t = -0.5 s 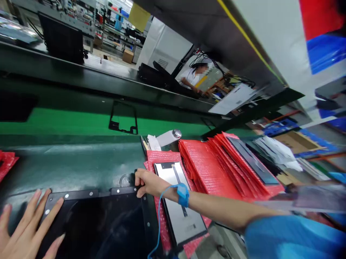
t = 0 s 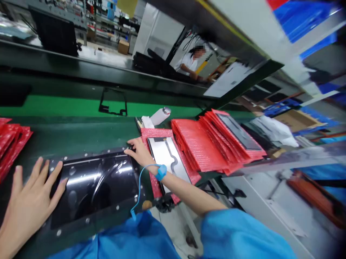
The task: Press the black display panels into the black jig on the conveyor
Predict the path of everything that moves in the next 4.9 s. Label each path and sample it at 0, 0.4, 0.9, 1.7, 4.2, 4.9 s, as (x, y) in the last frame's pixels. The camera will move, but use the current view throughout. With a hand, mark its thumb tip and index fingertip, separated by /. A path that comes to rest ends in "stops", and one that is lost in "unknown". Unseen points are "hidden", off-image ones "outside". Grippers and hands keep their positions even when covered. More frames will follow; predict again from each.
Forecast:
black display panel with silver back and ribbon cable: (169, 163) (169, 163) (169, 163) (169, 163) (169, 163) (184, 171)
thin black plastic frame: (114, 102) (114, 102) (114, 102) (114, 102) (67, 96) (99, 183)
right hand: (126, 152)/(127, 145) (140, 195)/(138, 165) (136, 189)/(138, 165) (108, 157)/(97, 151) (165, 197)/(176, 173) (202, 191)/(192, 179)

